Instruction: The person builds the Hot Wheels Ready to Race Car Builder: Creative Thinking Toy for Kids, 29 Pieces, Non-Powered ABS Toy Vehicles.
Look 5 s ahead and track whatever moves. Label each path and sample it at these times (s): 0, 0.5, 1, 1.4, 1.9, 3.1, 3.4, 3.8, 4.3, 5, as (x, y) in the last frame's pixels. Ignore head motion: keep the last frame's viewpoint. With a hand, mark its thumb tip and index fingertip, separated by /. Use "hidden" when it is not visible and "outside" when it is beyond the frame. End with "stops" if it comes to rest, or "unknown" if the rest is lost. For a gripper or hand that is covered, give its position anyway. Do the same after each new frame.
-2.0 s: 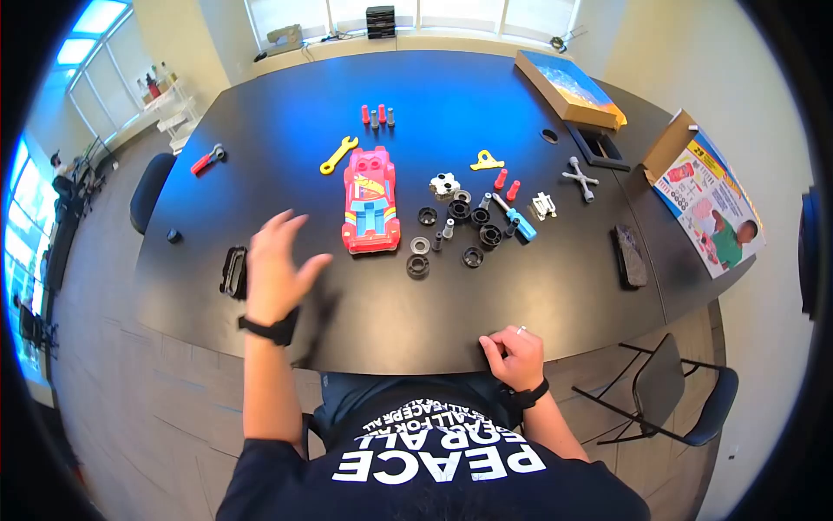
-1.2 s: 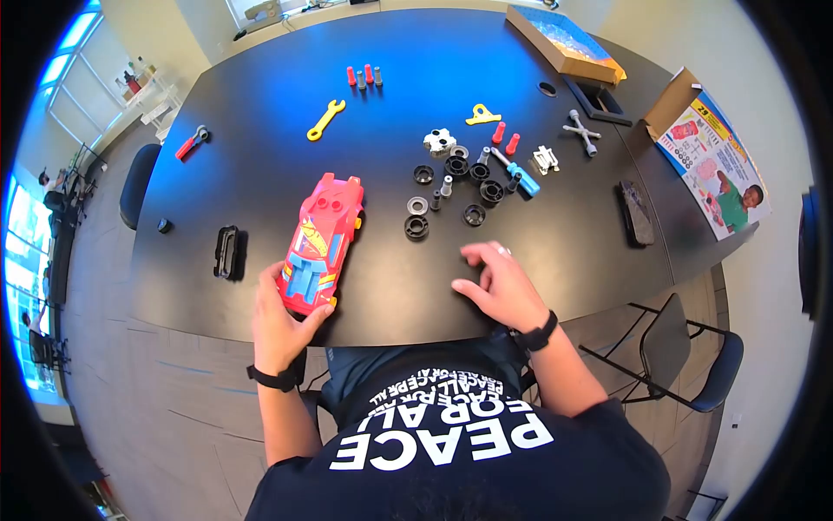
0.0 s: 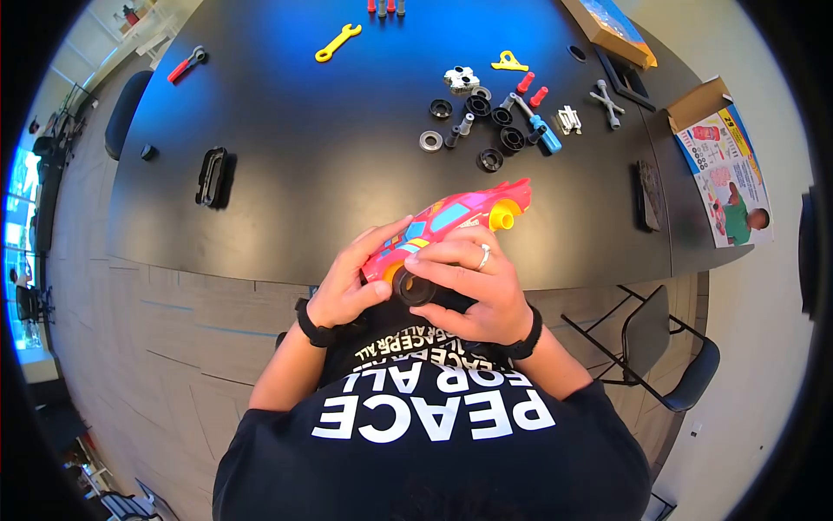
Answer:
red toy car body: (445, 224) (424, 256) (419, 261) (401, 254) (404, 244) (420, 254) (420, 251) (416, 249) (420, 251) (431, 246)
black toy tire: (414, 287) (402, 293) (401, 306) (397, 294) (390, 283) (388, 294) (387, 297) (386, 298) (386, 298) (377, 292)
gray wheel rim: (431, 141) (431, 141) (416, 178) (393, 238) (392, 281) (386, 294) (385, 296) (383, 295) (383, 297) (378, 292)
black toy tire: (512, 138) (512, 138) (512, 138) (512, 138) (512, 138) (512, 138) (512, 138) (512, 138) (520, 162) (504, 251)
left hand: (390, 281)/(404, 213) (402, 318)/(406, 224) (393, 332)/(403, 233) (385, 328)/(394, 226) (376, 317)/(396, 227) (377, 331)/(395, 232) (377, 333)/(396, 233) (365, 337)/(396, 233) (374, 335)/(396, 235) (367, 327)/(395, 233)
right hand: (418, 305)/(413, 262) (451, 216)/(447, 173) (448, 177)/(428, 154) (403, 231)/(389, 215) (402, 270)/(395, 254) (504, 189)/(492, 155) (508, 174)/(500, 143) (491, 178)/(487, 144) (514, 173)/(513, 142) (495, 273)/(506, 223)

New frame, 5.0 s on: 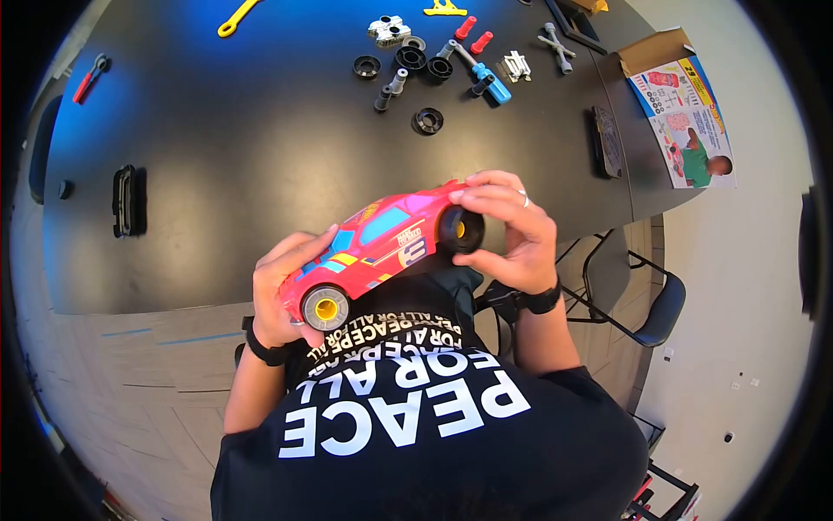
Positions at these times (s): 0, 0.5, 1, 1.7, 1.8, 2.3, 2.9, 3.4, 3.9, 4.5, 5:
black toy tire: (324, 305) (325, 302) (326, 306) (323, 305) (322, 305) (319, 306) (304, 302) (308, 300) (320, 302) (324, 309) (327, 307)
gray wheel rim: (325, 309) (327, 306) (328, 308) (324, 309) (323, 308) (320, 309) (303, 304) (308, 303) (321, 305) (325, 311) (328, 309)
black toy tire: (461, 229) (454, 226) (455, 230) (454, 229) (454, 230) (446, 230) (424, 228) (432, 220) (450, 223) stops
black wheel rim: (427, 121) (427, 121) (472, 135) (490, 222) (486, 229) (467, 231) (462, 227) (463, 219) (454, 223) stops
black toy bolt: (480, 87) (480, 87) (480, 87) (480, 87) (480, 87) (480, 87) (480, 87) (480, 87) (480, 87) (505, 220) (464, 230)
left hand: (323, 356)/(330, 226) (324, 349)/(328, 224) (328, 356)/(330, 227) (323, 356)/(332, 226) (325, 356)/(333, 226) (324, 348)/(327, 223) (320, 284)/(323, 239) (325, 282)/(323, 233) (320, 343)/(326, 222) (323, 353)/(330, 225) (330, 355)/(328, 224)
right hand: (454, 257)/(462, 200) (450, 156)/(445, 110) (478, 135)/(471, 117) (496, 208)/(494, 188) (492, 210)/(487, 195) (479, 220)/(474, 212) (468, 222)/(469, 213) (460, 240)/(465, 199) (475, 116)/(477, 83) (535, 217)/(510, 211) (476, 207)/(487, 183)

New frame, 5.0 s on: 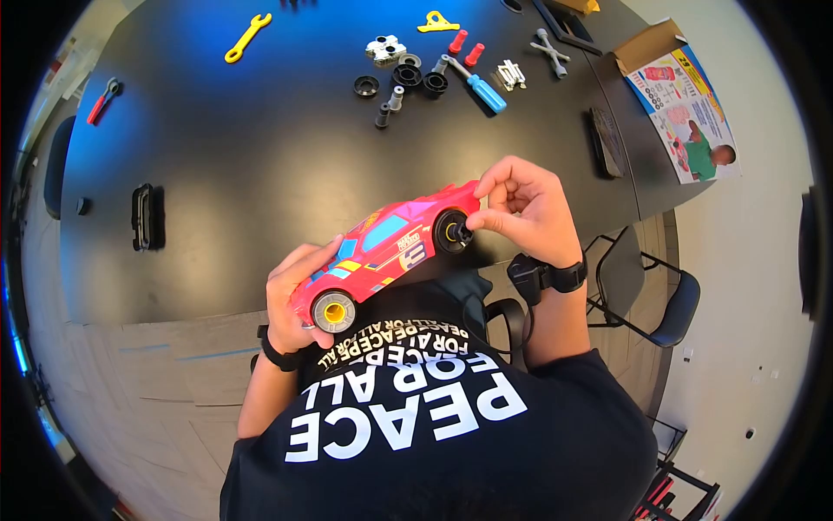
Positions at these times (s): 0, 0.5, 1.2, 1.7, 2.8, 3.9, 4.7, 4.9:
red toy car body: (387, 247) (380, 246) (377, 249) (375, 247) (369, 249) (366, 250) (356, 259) (356, 260)
black toy tire: (333, 310) (334, 308) (336, 309) (340, 311) (339, 308) (349, 302) stops
gray wheel rim: (335, 313) (335, 310) (338, 311) (341, 313) (343, 311) (353, 303) stops
black toy tire: (452, 232) (448, 228) (449, 229) (448, 227) (439, 228) (432, 225) (420, 233) (421, 237)
black wheel rim: (454, 232) (451, 227) (452, 229) (450, 227) (442, 227) (435, 225) (423, 234) (423, 236)
black toy bolt: (462, 234) (458, 227) (459, 228) (458, 227) (451, 228) (447, 223) (437, 230) (435, 233)
gray toy bolt: (396, 99) (396, 99) (475, 107) (358, 306) (347, 313) (295, 347) (295, 341) (302, 337)
blue-handled toy screwdriver: (478, 86) (478, 86) (478, 86) (478, 86) (491, 101) (361, 352) (362, 339) (360, 342)
left hand: (335, 353)/(334, 234) (332, 351)/(334, 234) (335, 355)/(334, 236) (343, 355)/(333, 236) (333, 354)/(332, 234) (356, 340)/(329, 233) (346, 352)/(327, 232) (345, 354)/(328, 232)
right hand: (470, 211)/(480, 188) (468, 144)/(462, 140) (474, 110)/(469, 91) (377, 302)/(354, 309) (492, 116)/(492, 99) (355, 389)/(333, 353) (373, 361)/(330, 331) (390, 351)/(347, 324)

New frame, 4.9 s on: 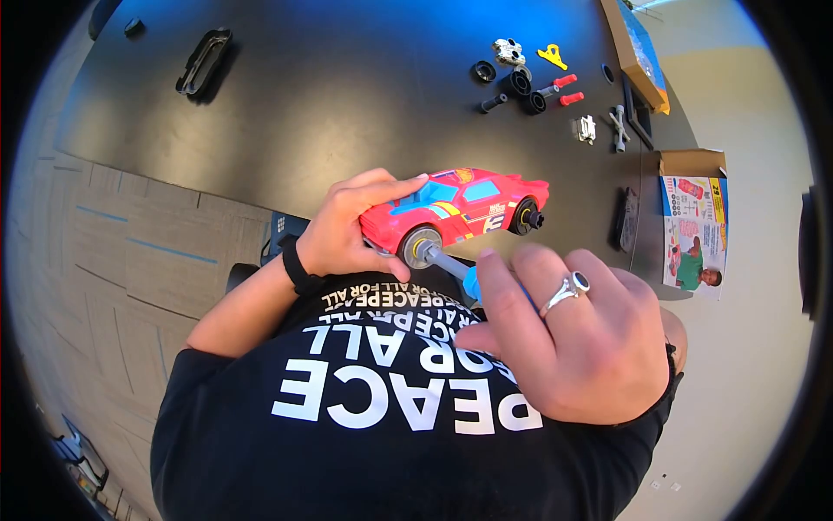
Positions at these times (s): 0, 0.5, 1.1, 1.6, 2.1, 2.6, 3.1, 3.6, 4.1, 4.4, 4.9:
blue-handled toy screwdriver: (474, 279) (471, 277) (478, 272) (577, 234) (586, 230) (583, 235) stops
right hand: (505, 295)/(496, 254) (479, 302)/(498, 257) (527, 305)/(513, 269) (596, 250)/(595, 225) (597, 253)/(602, 223) (579, 249)/(601, 213) (583, 259)/(599, 215) (580, 253)/(600, 217) (579, 265)/(593, 214) (577, 262)/(592, 208) (579, 256)/(600, 222)

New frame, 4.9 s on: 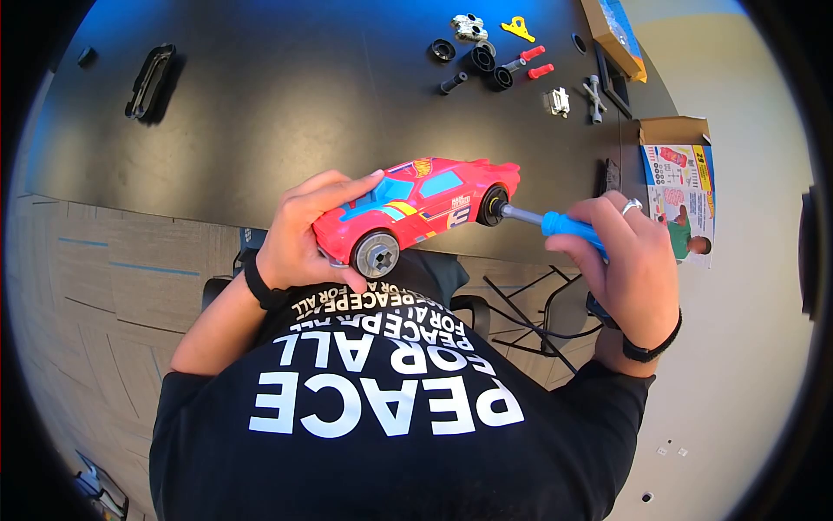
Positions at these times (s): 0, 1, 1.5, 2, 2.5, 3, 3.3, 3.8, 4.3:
blue-handled toy screwdriver: (553, 224) (551, 221) (549, 223) (476, 282) (429, 289) (428, 275) (433, 285) (432, 281) (630, 173)
right hand: (556, 244)/(577, 206) (554, 246)/(571, 192) (549, 247)/(562, 198) (513, 298)/(508, 280) (483, 303)/(463, 285) (477, 307)/(450, 300) (485, 320)/(455, 314) (452, 315)/(455, 262) (630, 198)/(626, 164)

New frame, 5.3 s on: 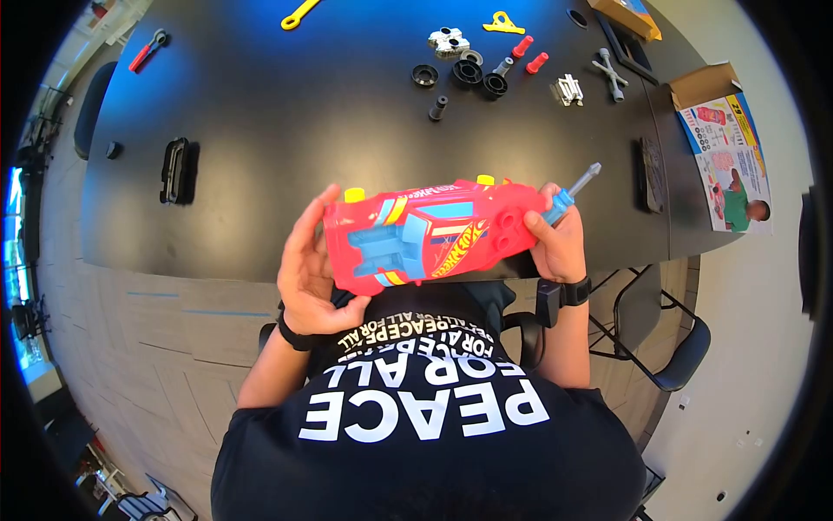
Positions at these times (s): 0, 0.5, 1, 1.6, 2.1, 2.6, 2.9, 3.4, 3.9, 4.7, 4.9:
red toy car body: (436, 234) (345, 179) (297, 175) (294, 196) (295, 179) (292, 182) (310, 180) (314, 175) (313, 177) (311, 174) (303, 174)
blue-handled toy screwdriver: (561, 202) (472, 243) (501, 96) (520, 89) (381, 257) (491, 113) (452, 77) (457, 81) (432, 86) (463, 110) (402, 197)
black toy tire: (466, 73) (466, 73) (466, 73) (484, 77) (318, 246) (320, 250) (334, 250) (336, 243) stops
black wheel rim: (424, 76) (424, 76) (424, 76) (424, 76) (424, 76) (424, 76) (424, 76) (418, 87) (401, 102) (406, 137) (336, 226)
left hand: (374, 294)/(317, 193) (379, 253)/(323, 173) (301, 254)/(296, 192) (254, 250)/(293, 201) (251, 230)/(309, 189) (244, 230)/(322, 192) (256, 224)/(327, 193) (260, 216)/(327, 192) (258, 216)/(327, 191) (253, 217)/(327, 191) (248, 219)/(320, 187)
right hand: (524, 208)/(545, 205) (407, 274)/(454, 258) (487, 90)/(481, 67) (469, 96)/(476, 52) (333, 277)/(308, 211) (461, 103)/(459, 76) (436, 90)/(422, 57) (433, 97)/(449, 80) (416, 110)/(397, 83) (401, 130)/(402, 98) (338, 221)/(339, 192)

